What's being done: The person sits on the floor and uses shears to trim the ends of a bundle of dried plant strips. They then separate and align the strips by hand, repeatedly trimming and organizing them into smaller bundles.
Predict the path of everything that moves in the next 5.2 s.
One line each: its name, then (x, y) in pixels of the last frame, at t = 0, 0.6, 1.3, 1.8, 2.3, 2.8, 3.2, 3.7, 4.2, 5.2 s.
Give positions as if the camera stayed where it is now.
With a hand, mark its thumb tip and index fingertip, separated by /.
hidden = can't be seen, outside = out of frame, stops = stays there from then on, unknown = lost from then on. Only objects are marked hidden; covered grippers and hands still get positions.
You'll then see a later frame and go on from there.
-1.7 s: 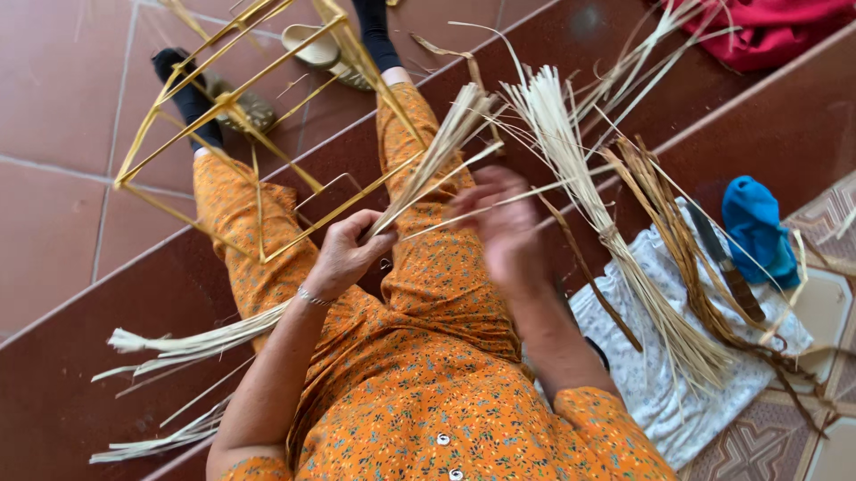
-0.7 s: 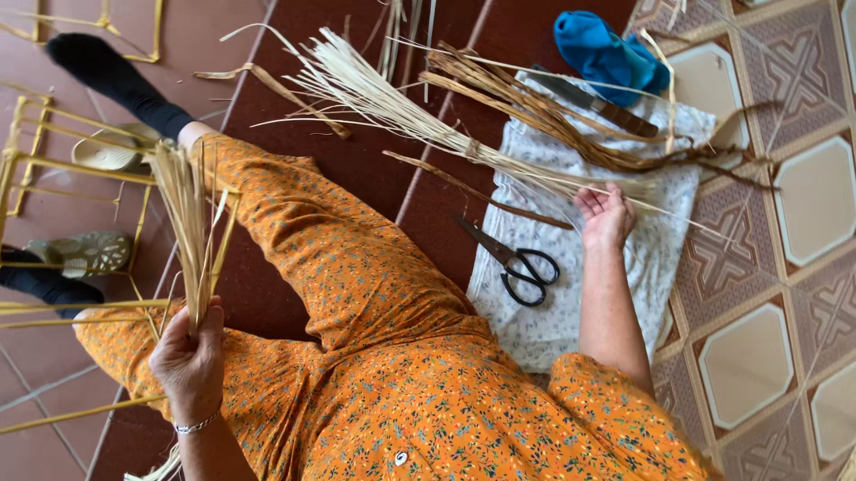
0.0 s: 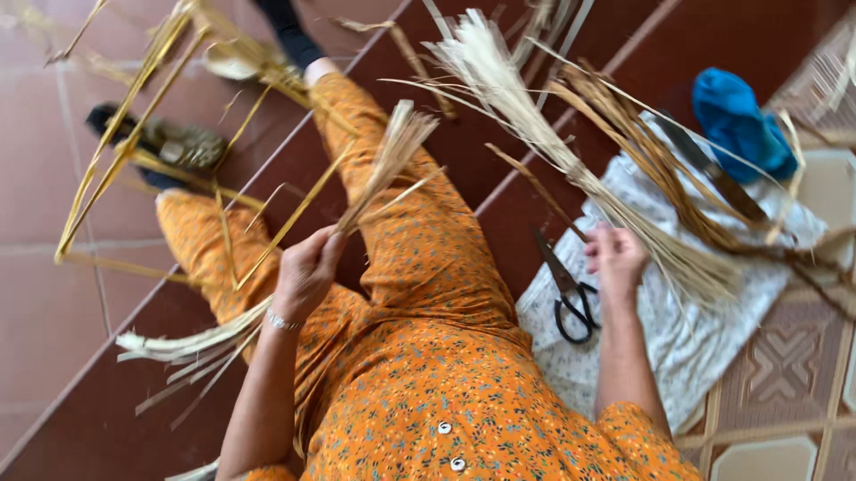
loose bundle of pale dried strips: (328, 243) (322, 276) (369, 235) (384, 140) (375, 151) (356, 168) (359, 169) (353, 175) (334, 168) (390, 152)
left hand: (340, 239)/(343, 229) (367, 249)/(337, 200) (300, 317)/(294, 306) (305, 283)/(322, 287) (301, 274)/(308, 272) (307, 276)/(306, 270) (325, 283)/(324, 276) (320, 329)/(336, 315) (321, 300)/(346, 301) (325, 306)/(338, 310)
right hand: (597, 226)/(589, 236) (379, 203)/(370, 208) (499, 81)/(489, 94) (368, 223)/(362, 205) (356, 216)/(349, 208) (364, 217)/(359, 206) (347, 219)/(336, 194) (336, 183)/(321, 175) (331, 188)/(319, 149) (427, 59)/(400, 95)

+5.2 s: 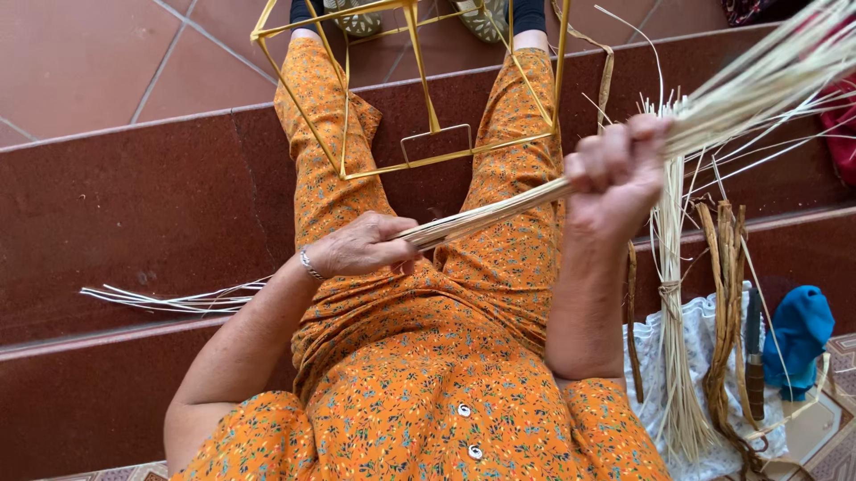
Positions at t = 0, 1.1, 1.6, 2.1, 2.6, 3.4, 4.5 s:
loose bundle of pale dried strips: (588, 174) (604, 148) (558, 163) (544, 178) (529, 187) stops
left hand: (410, 249)/(411, 259) (446, 209)/(450, 223) (428, 215)/(428, 220) (423, 218)/(424, 228) (422, 234)/(417, 242) (426, 238)/(418, 237) (429, 238)/(419, 235)
right hand: (682, 131)/(642, 141) (633, 132)/(604, 103) (555, 190)/(555, 158) (541, 203)/(531, 191) (532, 213)/(524, 204) (575, 209)/(582, 204) (528, 208)/(548, 199)

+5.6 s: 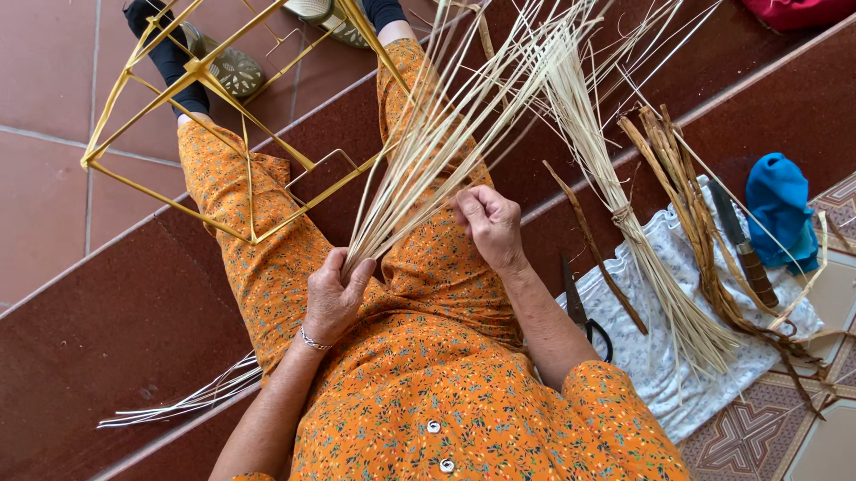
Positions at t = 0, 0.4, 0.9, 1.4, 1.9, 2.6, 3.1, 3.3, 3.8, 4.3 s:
loose bundle of pale dried strips: (428, 160) (421, 146) (418, 161) (408, 157) (404, 159) (416, 148) (441, 153) (495, 125) (509, 118) (502, 95)
yellow bamboo box frame: (245, 107) (245, 107) (245, 107) (245, 107) (245, 107) (245, 107) (245, 107) (245, 107) (251, 78) outside
left hand: (369, 261)/(361, 260) (371, 255)/(370, 251) (377, 271)/(371, 260) (353, 253)/(359, 259) (363, 262)/(358, 261) (360, 262)/(359, 262) (371, 270)/(371, 269) (376, 271)/(377, 265) (338, 186)/(315, 160) (212, 18)/outside
right hand: (463, 195)/(458, 208) (404, 296)/(414, 310) (447, 196)/(441, 188) (456, 201)/(456, 203) (456, 208)/(456, 199) (450, 179)/(445, 178) (471, 173)/(436, 146) (461, 141)/(438, 139) (481, 147)/(464, 169) (471, 139)/(447, 153)

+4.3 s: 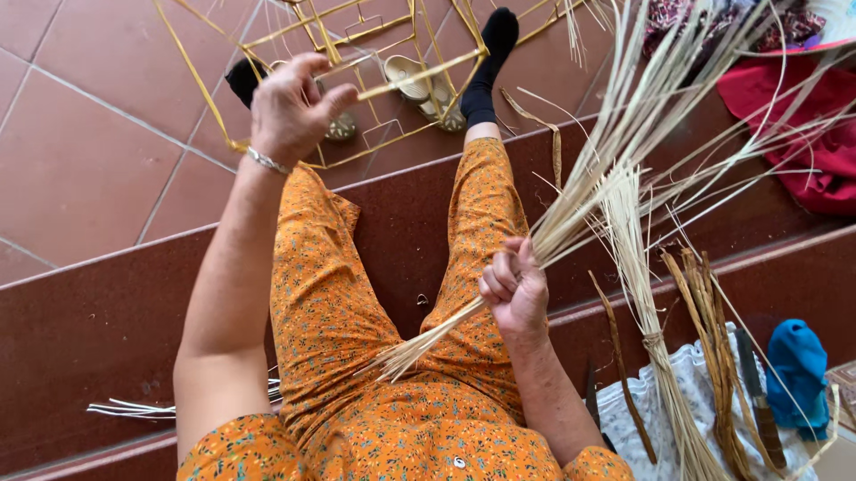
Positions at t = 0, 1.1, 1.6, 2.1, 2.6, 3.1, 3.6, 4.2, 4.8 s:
loose bundle of pale dried strips: (568, 214) (568, 210) (552, 213) (525, 226) (487, 245) (478, 247) (459, 254) (458, 246) (458, 246)
yellow bamboo box frame: (328, 67) (312, 67) (321, 130) stops
left hand: (355, 95)/(325, 63) (331, 132)/(321, 99) (448, 304)/(454, 304) (403, 296)/(410, 292) (397, 299)/(390, 296) (393, 301)/(387, 299) stops
right hand: (532, 241)/(509, 247) (520, 238)/(506, 229) (526, 225)/(520, 203) (497, 253)/(496, 235) (471, 295)/(466, 298) (443, 272)/(445, 274) (458, 268)/(462, 250) (419, 312)/(423, 313) (436, 257)/(441, 262)

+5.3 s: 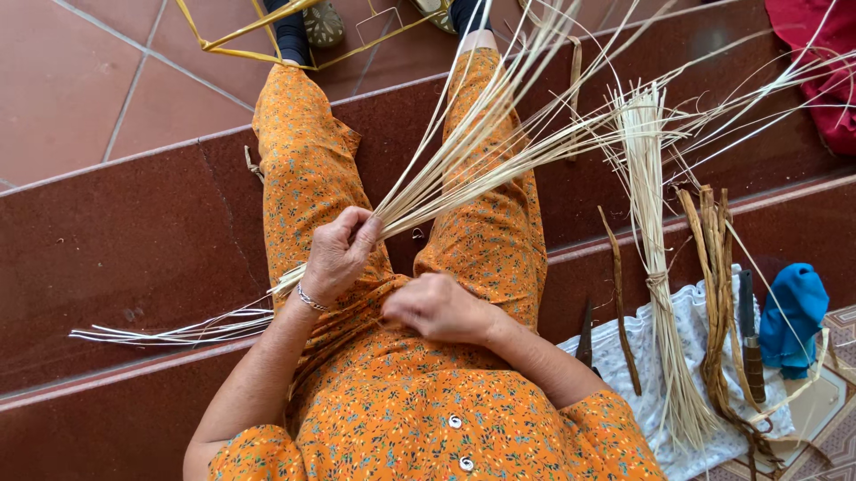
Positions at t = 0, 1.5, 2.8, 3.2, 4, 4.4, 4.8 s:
loose bundle of pale dried strips: (461, 167) (438, 140) (453, 145) (433, 141) (418, 123) (396, 100) (425, 128)
left hand: (379, 223)/(377, 224) (381, 222)/(373, 219) (386, 223)/(381, 219) (383, 215)/(375, 213) (385, 178)/(377, 193) (357, 152)/(353, 169) (361, 199)/(349, 201)
right hand: (395, 309)/(395, 306) (556, 378)/(561, 379) (428, 210)/(419, 210) (399, 306)/(404, 318) (391, 378)/(409, 386) (456, 334)/(461, 345) (419, 233)/(415, 198)

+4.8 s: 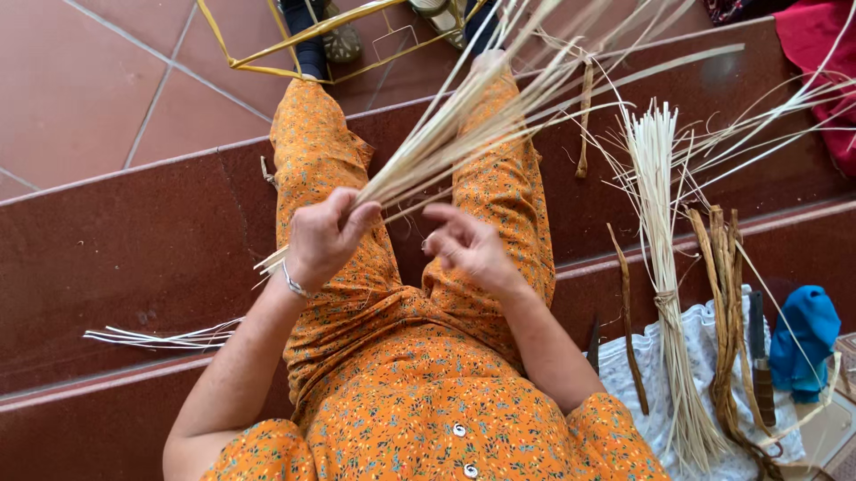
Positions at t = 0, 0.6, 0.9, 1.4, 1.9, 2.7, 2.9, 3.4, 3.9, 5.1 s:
loose bundle of pale dried strips: (441, 140) (533, 189) (530, 190) (509, 190) (497, 188) (473, 183) (474, 178) (463, 195) stops
left hand: (376, 208)/(364, 209) (382, 276)/(359, 241) (410, 248)/(406, 232) (385, 232)/(394, 235) (394, 232)/(395, 226) (392, 221)/(390, 217) (390, 218)/(388, 216) (389, 224)/(386, 225) (397, 237)/(385, 228) (385, 234)/(378, 231)
right hand: (432, 243)/(428, 208) (536, 170)/(533, 158) (519, 182)/(514, 164) (495, 197)/(505, 167) (461, 241)/(451, 242) (421, 228)/(420, 229) (467, 219)/(464, 226) (737, 198)/(711, 206) (500, 224)/(493, 239) (572, 137)/(572, 128)

